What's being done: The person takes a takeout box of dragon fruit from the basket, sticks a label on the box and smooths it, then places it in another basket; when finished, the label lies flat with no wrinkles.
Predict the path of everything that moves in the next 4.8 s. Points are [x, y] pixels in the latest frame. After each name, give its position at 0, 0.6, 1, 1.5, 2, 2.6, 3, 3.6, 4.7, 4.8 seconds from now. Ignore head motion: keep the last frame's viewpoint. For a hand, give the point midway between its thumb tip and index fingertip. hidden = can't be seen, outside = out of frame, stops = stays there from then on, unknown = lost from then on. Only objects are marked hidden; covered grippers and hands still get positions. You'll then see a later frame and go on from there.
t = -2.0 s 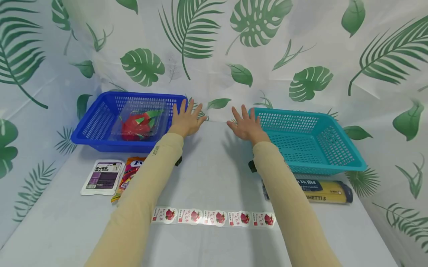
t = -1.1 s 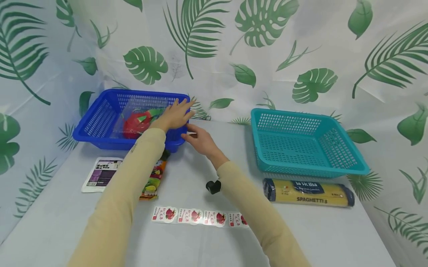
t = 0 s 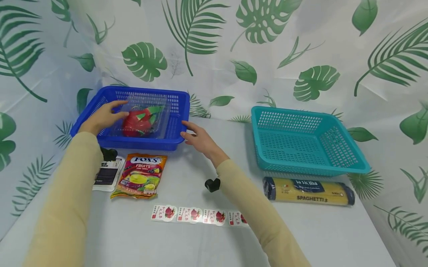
clear plastic box of dragon fruit: [142, 119] [144, 118] [154, 118] [155, 119] [156, 119] [156, 118] [156, 119] [155, 116] [173, 99] [177, 99]
left hand: [136, 106] [139, 112] [150, 112] [152, 111] [153, 112] [152, 113] [152, 113] [150, 107] [164, 88] [167, 88]

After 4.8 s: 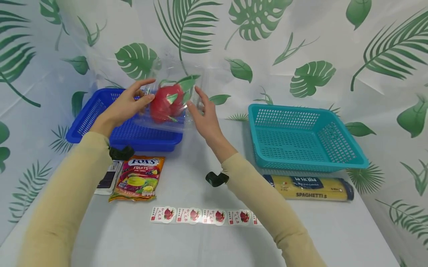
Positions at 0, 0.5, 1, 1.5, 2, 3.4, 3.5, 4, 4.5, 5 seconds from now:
clear plastic box of dragon fruit: [171, 100] [189, 108] [204, 122] [214, 135] [216, 144] [214, 151] stops
left hand: [162, 89] [180, 99] [196, 116] [208, 128] [211, 137] [210, 145] [210, 145] [210, 144] [210, 143] [209, 146]
right hand: [199, 94] [219, 100] [234, 117] [244, 128] [246, 136] [241, 144] stops

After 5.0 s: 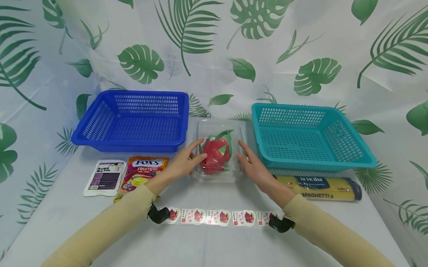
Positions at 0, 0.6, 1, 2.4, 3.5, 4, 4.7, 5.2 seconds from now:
left hand: [213, 147] [212, 143] [212, 149] [212, 144] [215, 177] [223, 203] [239, 211] [253, 218]

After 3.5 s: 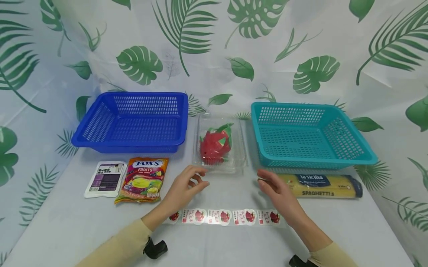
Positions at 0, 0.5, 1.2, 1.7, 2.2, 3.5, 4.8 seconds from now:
left hand: [215, 176] [224, 203] [240, 210] [254, 217] [254, 217] [254, 217] [260, 219]
right hand: [265, 176] [282, 198] [285, 213] [282, 215] [282, 217] [281, 216] [278, 216]

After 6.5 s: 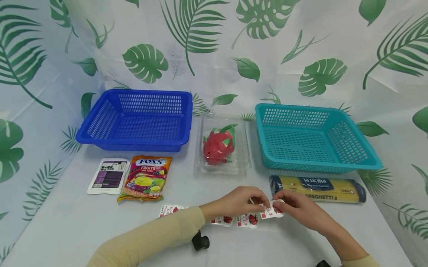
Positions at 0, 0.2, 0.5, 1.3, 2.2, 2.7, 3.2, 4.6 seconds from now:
dragon fruit label sticker: [272, 210] [271, 204] [266, 191] [258, 182] [245, 152] [240, 147] [233, 139] [224, 137]
left hand: [273, 207] [272, 202] [270, 196] [264, 182] [251, 150] [246, 144] [240, 137] [231, 134]
right hand: [279, 201] [278, 193] [277, 184] [267, 170] [261, 150] [249, 144] [242, 136] [233, 135]

